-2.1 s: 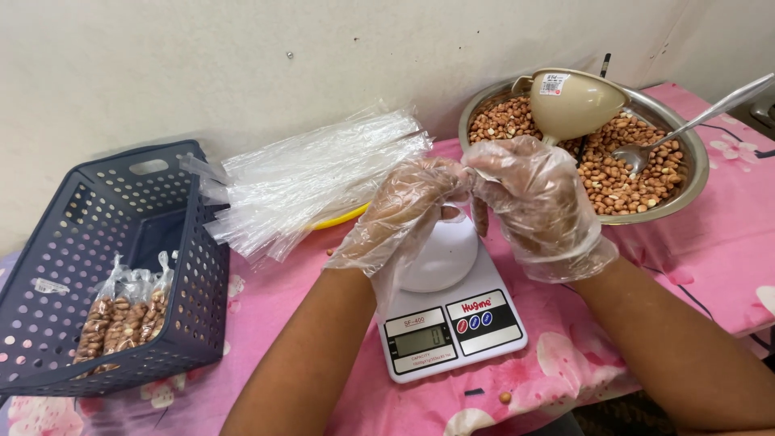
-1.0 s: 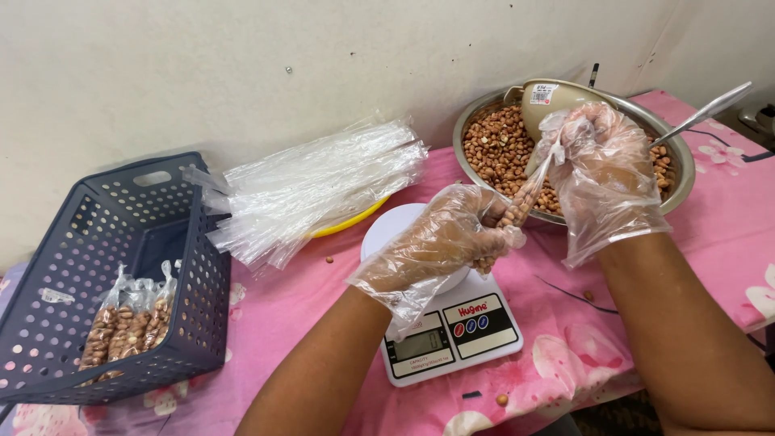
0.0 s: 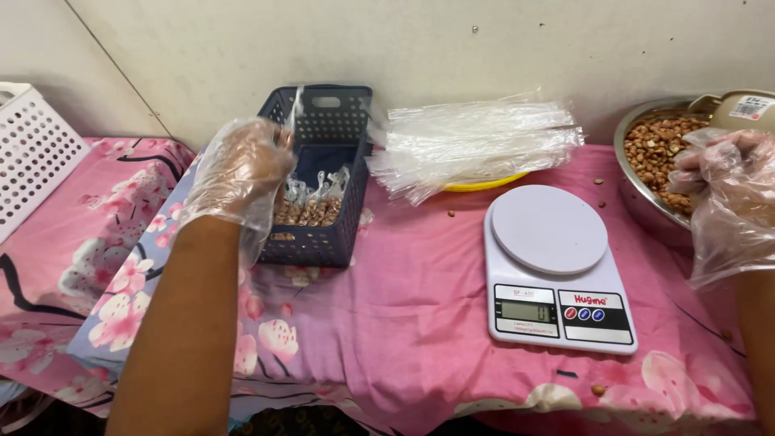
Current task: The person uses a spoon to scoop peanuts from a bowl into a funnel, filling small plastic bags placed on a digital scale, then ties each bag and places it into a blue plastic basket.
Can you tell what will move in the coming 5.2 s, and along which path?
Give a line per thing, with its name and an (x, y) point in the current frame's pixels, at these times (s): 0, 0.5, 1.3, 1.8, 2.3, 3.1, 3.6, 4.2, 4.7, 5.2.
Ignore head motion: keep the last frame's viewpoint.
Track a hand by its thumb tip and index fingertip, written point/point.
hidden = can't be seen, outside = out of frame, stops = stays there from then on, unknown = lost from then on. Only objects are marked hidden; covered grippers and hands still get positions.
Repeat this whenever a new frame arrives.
peanut-filled plastic bag: (286, 151) (283, 210) (274, 204) stops
narrow clear plastic bag: hidden hidden hidden hidden hidden hidden hidden (502, 91) (496, 32) (629, 129)
left hand: (284, 158)/(286, 153) (290, 205)/(267, 203) (677, 292)/(692, 236) (686, 311)/(682, 313) (699, 183)/(716, 218) (618, 167)/(610, 126) (590, 168)/(617, 141) (525, 158)/(544, 181) (527, 157)/(542, 181) (554, 141)/(586, 138)
right hand: (699, 148)/(721, 151) (694, 151)/(708, 152) (763, 165)/outside outside outside (535, 353)/(543, 344) (576, 380)/(571, 327) (495, 102)/(499, 90) (501, 38)/(509, 34) (625, 143)/(626, 141)

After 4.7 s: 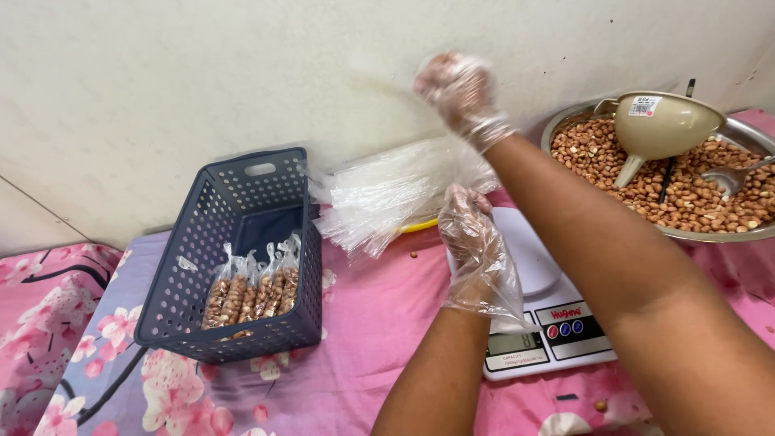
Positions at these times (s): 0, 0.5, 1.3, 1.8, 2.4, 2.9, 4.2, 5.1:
narrow clear plastic bag: (406, 80) (546, 155) (560, 259) (557, 303) (551, 313) (554, 314) (572, 331) (560, 300)
beige plastic funnel: (662, 126) (662, 126) (662, 126) (657, 131) (669, 109) (679, 107) (615, 151) (558, 164)
left hand: (464, 190)/(484, 209) (483, 176)/(511, 166) (506, 183)/(522, 169) (576, 219)/(566, 221) (574, 229)/(565, 232) (581, 235)/(575, 229) (582, 242)/(605, 217) (571, 223)/(568, 185)
right hand: (411, 85)/(418, 80) (547, 169)/(547, 166) (551, 237)/(549, 242) (697, 137)/(705, 112) (742, 115)/(733, 126) (757, 110)/(746, 132) (699, 128)/(684, 149) outside

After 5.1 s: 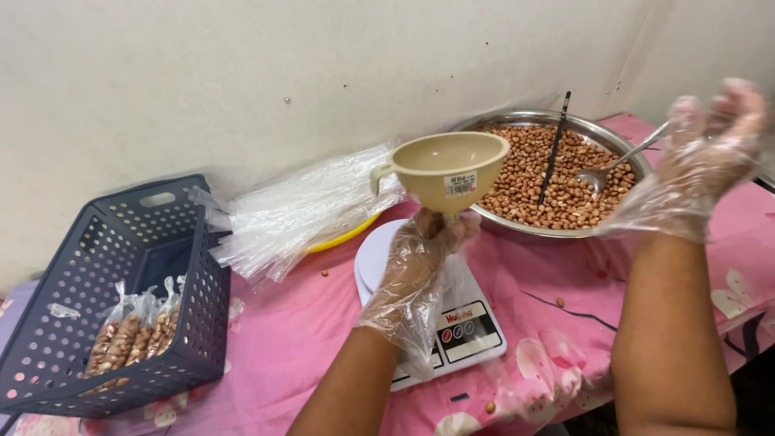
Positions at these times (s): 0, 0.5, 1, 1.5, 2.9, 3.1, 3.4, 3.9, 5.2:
narrow clear plastic bag: (457, 297) (478, 283) (498, 282) (496, 261) (500, 284) (509, 268) (501, 272) (484, 253) (479, 245)
beige plastic funnel: (448, 171) (451, 174) (462, 187) (476, 196) (465, 101) (466, 92) (447, 103) (439, 107) (484, 143)
metal spoon: (634, 150) (647, 156) (639, 165) (561, 149) hidden (596, 135) (627, 146) (563, 164) (623, 137)
left hand: (458, 225)/(457, 190) (452, 211)/(444, 189) (449, 222)/(441, 212) (446, 231)/(452, 218) (462, 168)/(485, 128) (487, 146)/(487, 123) (469, 149)/(465, 128) (463, 157)/(465, 137) (478, 192)/(469, 178)
right hand: (683, 100)/(711, 89) (670, 129)/(680, 119) (652, 139)/(669, 138) (598, 125)/(607, 124) (633, 121)/(623, 117) (651, 115)/(640, 133) (630, 126)/(610, 126) (588, 132)/(575, 134) (675, 115)/(678, 117)

